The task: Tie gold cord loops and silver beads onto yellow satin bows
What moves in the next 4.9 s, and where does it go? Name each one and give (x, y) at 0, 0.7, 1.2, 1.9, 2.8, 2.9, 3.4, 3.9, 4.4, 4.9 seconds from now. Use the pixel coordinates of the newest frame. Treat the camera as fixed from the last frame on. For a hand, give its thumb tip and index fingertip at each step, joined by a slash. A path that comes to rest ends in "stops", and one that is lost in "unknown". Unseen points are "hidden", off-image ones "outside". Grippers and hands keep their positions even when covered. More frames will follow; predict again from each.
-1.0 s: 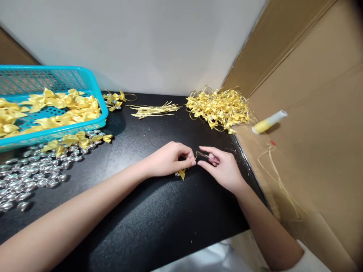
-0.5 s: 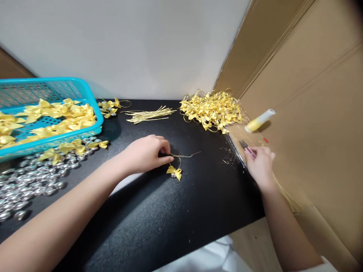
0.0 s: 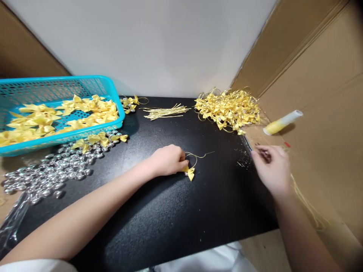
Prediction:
pink thread snips: (254, 152) (271, 153) stops
yellow satin bow with loop and bead: (189, 173) (195, 151) (197, 149) (199, 153) (198, 154) (198, 154) (198, 155) (197, 158) (200, 154) (199, 157)
left hand: (189, 161)/(178, 169) (192, 154)/(185, 162) (191, 148)/(190, 159) (195, 157)/(195, 159) (198, 158)/(193, 167) (197, 157)/(193, 168) (197, 157)/(193, 170) (199, 162)/(192, 172) (199, 156)/(191, 170) (194, 156)/(195, 171)
right hand: (251, 153)/(251, 152) (201, 154)/(203, 159) (209, 150)/(208, 157) (204, 154)/(201, 161) (203, 157)/(203, 167) (204, 157)/(205, 167) (205, 161)/(204, 165) (204, 160)/(204, 169) (203, 163)/(207, 165) (208, 153)/(209, 165)

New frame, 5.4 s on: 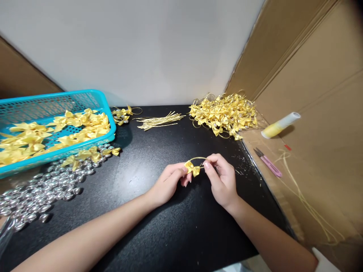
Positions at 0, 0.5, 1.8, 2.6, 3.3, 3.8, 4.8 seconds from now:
pink thread snips: (269, 162) (269, 162) (237, 171) (215, 188) (213, 186) (213, 186) (271, 165)
yellow satin bow with loop and bead: (192, 168) (198, 178) (199, 172) (196, 171) (195, 171) (195, 171) (195, 164)
left hand: (188, 168)/(188, 182) (195, 172)/(194, 166) (196, 171)/(197, 166) (193, 172)/(191, 167) (193, 173)/(191, 168) (193, 174)/(192, 168) (190, 162)/(185, 159)
right hand: (206, 163)/(206, 169) (203, 168)/(202, 175) (239, 176)/(236, 170) (216, 189)/(213, 182) (209, 187)/(208, 179) (209, 187)/(207, 181) (267, 164)/(269, 162)

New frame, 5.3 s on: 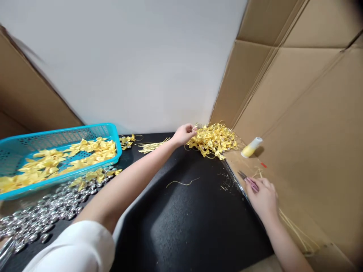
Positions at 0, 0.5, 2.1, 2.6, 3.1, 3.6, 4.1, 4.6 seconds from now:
short gold cord piece: (183, 183) (183, 183) (183, 183) (183, 183) (183, 183) (179, 182) (175, 181) (172, 180)
left hand: (196, 133)/(196, 132) (189, 124)/(189, 124) outside/(120, 261) unknown
right hand: (247, 182)/(248, 180) (248, 179)/(247, 175) (200, 131)/(198, 137) (198, 132)/(197, 131) (180, 159)/(179, 157) (170, 188)/(170, 189) (164, 178)/(168, 182) (176, 179)/(174, 173)

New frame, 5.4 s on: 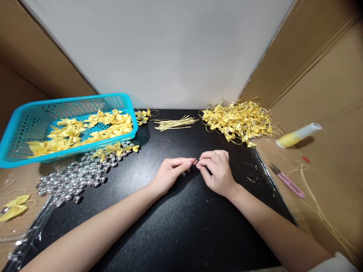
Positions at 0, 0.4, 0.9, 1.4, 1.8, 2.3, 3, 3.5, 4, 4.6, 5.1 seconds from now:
short gold cord piece: (196, 162) (195, 168) (192, 165) (192, 166) (191, 165) (192, 166) (193, 166) (199, 160) (192, 166) (188, 174) (193, 167)
left hand: (193, 164)/(196, 163) (196, 172)/(199, 175) (195, 170)/(194, 175) (194, 170)/(193, 175) (194, 168)/(190, 162) (193, 167)/(184, 158) (190, 167)/(186, 159) (193, 172)/(192, 167) (190, 170)/(188, 166) (177, 181)/(177, 184) (194, 164)/(194, 171)
right hand: (199, 164)/(198, 167) (196, 167)/(195, 169) (193, 170)/(196, 171) (193, 168)/(197, 172) (195, 165)/(198, 169) (194, 166)/(197, 170) (197, 167)/(199, 158) (207, 155)/(209, 153) (197, 166)/(196, 169) stops

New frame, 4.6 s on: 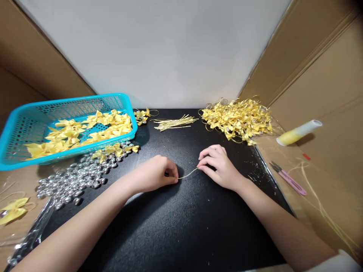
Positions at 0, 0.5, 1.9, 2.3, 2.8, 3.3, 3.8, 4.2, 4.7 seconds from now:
short gold cord piece: (189, 174) (194, 167) (193, 168) (192, 172) (191, 170) (190, 170) (191, 169) (193, 170) (194, 168)
left hand: (177, 180)/(178, 184) (195, 163)/(194, 171) (195, 171)/(191, 174) (195, 171)/(187, 166) (192, 172)/(190, 175) (195, 172)/(193, 173) (195, 171)/(188, 171) (196, 172)/(193, 172) (195, 170)/(193, 173)
right hand: (199, 165)/(200, 169) (199, 165)/(198, 169) (194, 170)/(194, 165) (193, 170)/(196, 172) (194, 169)/(197, 172) (195, 168)/(198, 171) (195, 168)/(198, 171) stops

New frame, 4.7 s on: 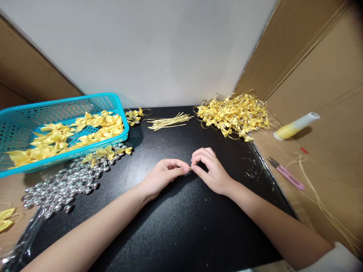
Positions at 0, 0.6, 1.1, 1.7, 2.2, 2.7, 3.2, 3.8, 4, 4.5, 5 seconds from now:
right hand: (193, 165)/(194, 170) (192, 167)/(193, 171) (194, 169)/(195, 165) (192, 168)/(193, 171) (192, 167)/(194, 171) (191, 171)/(193, 170) (194, 167)/(196, 167) (194, 168)/(195, 170) (190, 170)/(192, 171) (190, 170)/(193, 172) (191, 176)/(198, 167)

